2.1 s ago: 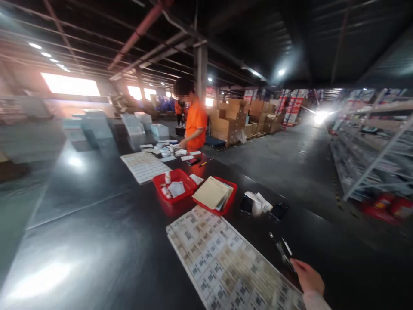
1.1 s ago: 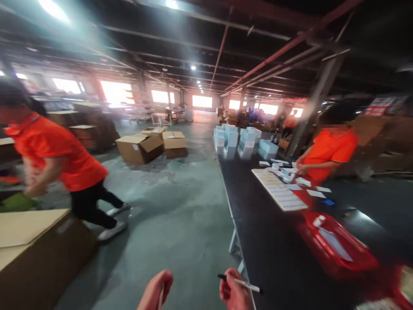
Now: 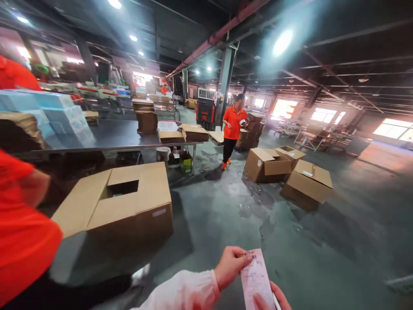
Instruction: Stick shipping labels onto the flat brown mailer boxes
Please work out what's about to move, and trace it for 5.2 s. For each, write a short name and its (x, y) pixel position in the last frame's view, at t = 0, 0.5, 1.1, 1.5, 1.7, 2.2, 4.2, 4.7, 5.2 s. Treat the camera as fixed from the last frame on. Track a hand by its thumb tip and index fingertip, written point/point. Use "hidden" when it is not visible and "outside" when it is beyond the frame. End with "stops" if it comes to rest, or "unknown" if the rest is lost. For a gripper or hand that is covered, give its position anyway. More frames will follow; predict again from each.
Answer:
white pen with black ends: outside (280, 197) (225, 151) (220, 134) (218, 128) (203, 120) hidden hidden (189, 125)
white shipping label: (256, 281) (266, 191) (213, 149) (207, 137) (202, 131) (192, 126) stops
left hand: (256, 256)/(249, 264) (263, 184)/(258, 191) (210, 144)/(209, 150) (204, 134)/(202, 137) (198, 130)/(197, 131) (190, 126)/(189, 126) stops

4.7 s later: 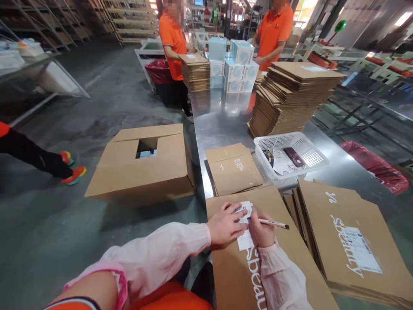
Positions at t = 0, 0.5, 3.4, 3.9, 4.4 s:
white pen with black ends: hidden (269, 221) hidden (274, 219) (282, 220)

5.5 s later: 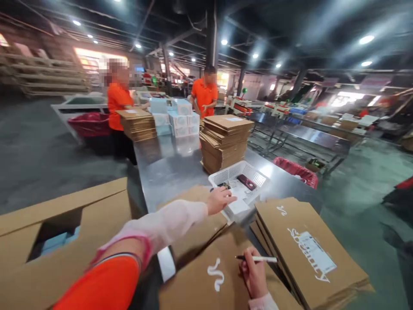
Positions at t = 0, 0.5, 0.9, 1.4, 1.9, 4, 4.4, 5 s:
white pen with black ends: (257, 258) (251, 242) (237, 193) (232, 200) hidden hidden hidden hidden
white shipping label: (237, 203) (238, 194) (238, 194) (238, 194) (238, 194) hidden (261, 184) outside
left hand: (229, 202)/(236, 202) (251, 219)/(248, 225) (245, 196)/(241, 199) (152, 280)/(155, 273) outside unknown
right hand: (246, 250)/(246, 256) (243, 238)/(240, 255) (262, 278)/(264, 275) outside/(289, 296) outside/(283, 291) unknown

